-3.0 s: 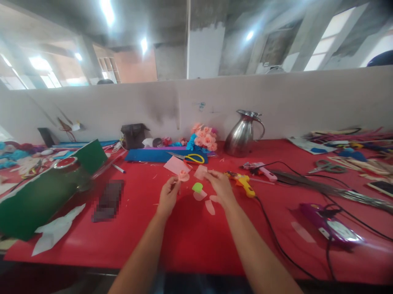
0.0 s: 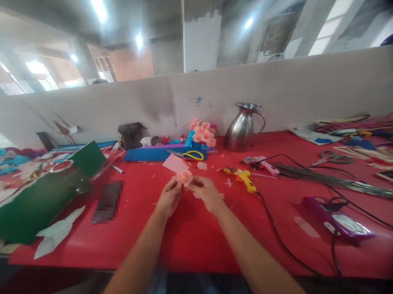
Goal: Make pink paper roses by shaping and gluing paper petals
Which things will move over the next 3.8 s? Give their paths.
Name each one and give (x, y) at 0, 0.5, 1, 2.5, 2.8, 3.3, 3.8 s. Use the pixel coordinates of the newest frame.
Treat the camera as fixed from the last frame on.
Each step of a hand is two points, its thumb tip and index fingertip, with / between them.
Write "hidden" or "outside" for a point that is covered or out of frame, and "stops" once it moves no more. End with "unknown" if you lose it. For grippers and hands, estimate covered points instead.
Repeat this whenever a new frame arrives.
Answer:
pink paper rose on a stem: (186, 177) (187, 177) (188, 177) (190, 182) (190, 181) (189, 179) (195, 169)
left hand: (182, 182)/(184, 179) (182, 183)/(184, 181) (183, 184)/(184, 181) (186, 189)/(187, 185) (186, 190)/(187, 185) (185, 187)/(184, 185) (179, 188)/(176, 178)

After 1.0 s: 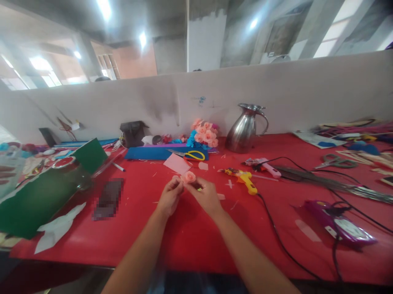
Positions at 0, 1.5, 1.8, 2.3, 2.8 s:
pink paper rose on a stem: (190, 177) (191, 182) (191, 181) (191, 179) (196, 170)
left hand: (185, 183)/(185, 181) (188, 189)/(188, 185) (187, 190)/(188, 185) (186, 187)/(186, 184) (180, 187)/(178, 178)

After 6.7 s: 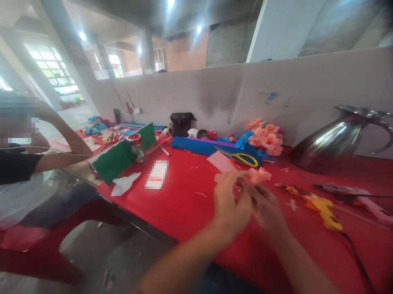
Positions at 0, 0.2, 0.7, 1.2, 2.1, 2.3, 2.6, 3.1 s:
pink paper rose on a stem: (259, 176) (259, 176) (257, 166) (256, 171) (243, 175) (247, 178) (245, 177) (244, 175)
left hand: (251, 192)/(256, 180) (252, 188)/(250, 181) (252, 175)/(250, 169) (249, 175)/(249, 173) (237, 177)/(236, 177) (239, 180)/(239, 180) stops

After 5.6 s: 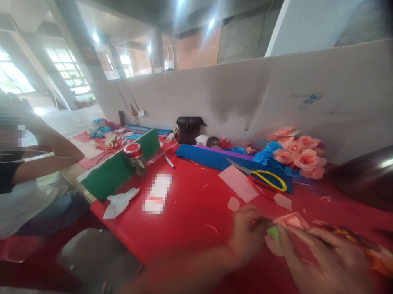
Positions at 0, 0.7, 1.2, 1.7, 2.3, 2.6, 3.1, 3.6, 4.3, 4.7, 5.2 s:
yellow hot glue gun: (376, 255) (376, 255) (376, 255) outside outside (359, 244) (318, 235) (311, 235) (309, 236) (309, 237) (322, 241)
pink paper rose on a stem: (291, 221) (286, 217) (274, 212) (273, 209) (258, 195) (261, 196) (264, 197) stops
left hand: (270, 224)/(280, 223) (268, 221)/(274, 220) (270, 219)/(270, 215) (273, 222)/(270, 220) (259, 208)/(254, 204) (261, 209)/(253, 206) (263, 211)/(256, 209) (268, 213)/(260, 212) (266, 212)/(260, 212) (267, 213)/(260, 211) (264, 211)/(257, 210)

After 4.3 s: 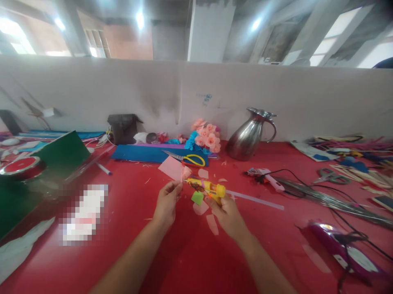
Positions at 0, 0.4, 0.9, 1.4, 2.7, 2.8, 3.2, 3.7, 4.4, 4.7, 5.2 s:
yellow hot glue gun: (210, 189) (209, 190) (214, 189) (216, 188) (215, 189) (212, 190) (214, 188) (246, 183) (252, 195) (254, 199) (254, 199)
pink paper rose on a stem: (186, 172) (187, 172) (185, 172) (184, 172) (187, 173) (187, 173) (185, 172) (183, 179) (180, 181) (182, 177) (187, 176)
right hand: (207, 196)/(207, 202) (206, 197)/(205, 200) (210, 196)/(211, 203) (211, 194)/(216, 204) (210, 196)/(211, 201) (209, 197)/(212, 205) (209, 195)/(216, 205) (237, 184)/(237, 190) (234, 194)/(231, 196) (207, 206)/(208, 208) (203, 210)/(200, 211)

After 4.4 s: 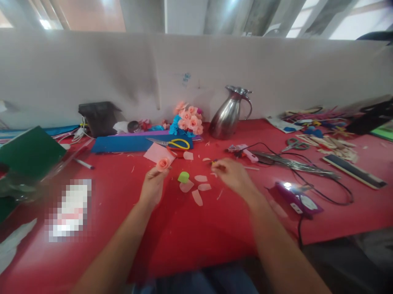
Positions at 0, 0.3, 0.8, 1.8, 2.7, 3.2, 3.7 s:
pink paper rose on a stem: (163, 164) (166, 160) (170, 158) (171, 164) (147, 167) (152, 168) (155, 169)
pink paper petal: hidden hidden hidden (187, 184) (172, 171) (178, 177) (180, 180)
left hand: (169, 170)/(168, 167) (168, 168)/(167, 168) (169, 170)/(166, 170) (176, 172)/(176, 170) (172, 169)/(170, 170) (178, 173)/(175, 175) (179, 176)/(177, 177)
right hand: (215, 169)/(212, 171) (192, 183)/(193, 185) (189, 187)/(186, 188) (190, 178)/(191, 181) (188, 194)/(185, 190) (185, 175)/(185, 178) (186, 178)/(186, 181)

